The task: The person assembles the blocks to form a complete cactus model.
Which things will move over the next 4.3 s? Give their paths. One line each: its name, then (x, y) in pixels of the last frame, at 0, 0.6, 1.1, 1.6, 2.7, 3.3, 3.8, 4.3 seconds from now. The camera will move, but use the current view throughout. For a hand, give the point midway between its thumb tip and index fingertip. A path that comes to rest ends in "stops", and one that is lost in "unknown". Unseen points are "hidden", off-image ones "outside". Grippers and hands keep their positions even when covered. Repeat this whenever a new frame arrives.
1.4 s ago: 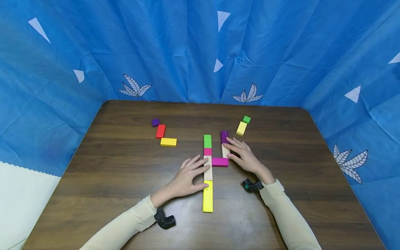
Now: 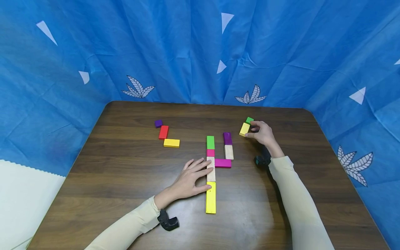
pale yellow rectangular block: (244, 129) (244, 129) (244, 128) (231, 121) (212, 129) stops
right hand: (250, 129) (248, 129) (247, 129) (233, 121) (214, 129) (213, 130) (212, 129) (219, 124)

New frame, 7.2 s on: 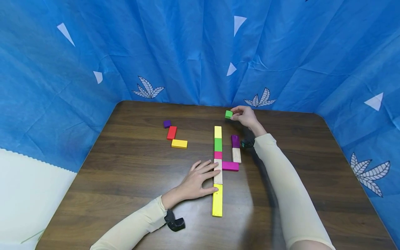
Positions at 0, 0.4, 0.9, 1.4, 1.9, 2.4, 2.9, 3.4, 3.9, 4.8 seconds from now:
small green cube: (229, 115) (220, 118) (218, 122) stops
right hand: (232, 114) (223, 117) (221, 122) (220, 123) (222, 122) (233, 124) (239, 148) (236, 156) stops

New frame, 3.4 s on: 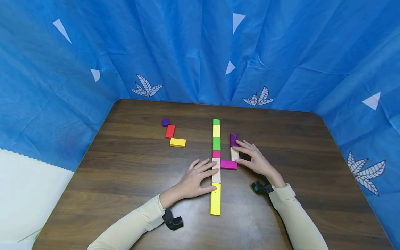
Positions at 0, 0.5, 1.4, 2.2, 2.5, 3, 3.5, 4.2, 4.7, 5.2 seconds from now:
golden yellow rectangular block: (178, 142) (178, 142) (178, 142) (179, 143) (180, 143) (181, 144) (190, 144) (204, 143) stops

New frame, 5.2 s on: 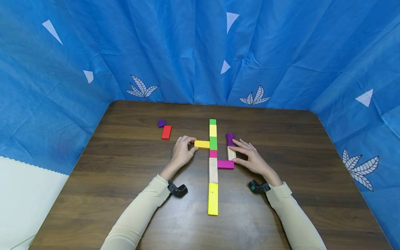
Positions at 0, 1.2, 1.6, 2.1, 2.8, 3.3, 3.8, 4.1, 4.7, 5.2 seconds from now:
red rectangular block: (167, 132) (166, 132) (168, 131) (168, 132) (178, 130) (190, 131) (194, 132) stops
left hand: (196, 145) (165, 130) (167, 132) (164, 133) (174, 131) (186, 132) (191, 134) stops

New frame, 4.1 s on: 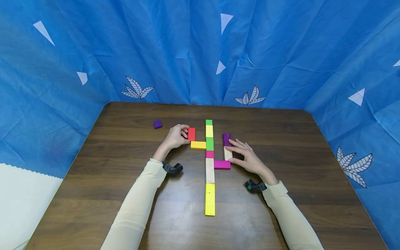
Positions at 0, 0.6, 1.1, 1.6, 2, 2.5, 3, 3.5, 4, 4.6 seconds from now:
small purple cube: (157, 124) (157, 124) (157, 124) (157, 124) (157, 124) (158, 124) (158, 124) (171, 121) (187, 123) (191, 125)
left hand: (189, 135) (190, 136) (187, 136) (167, 125) (152, 123) (153, 124) (153, 124) (167, 121) (183, 123) (187, 126)

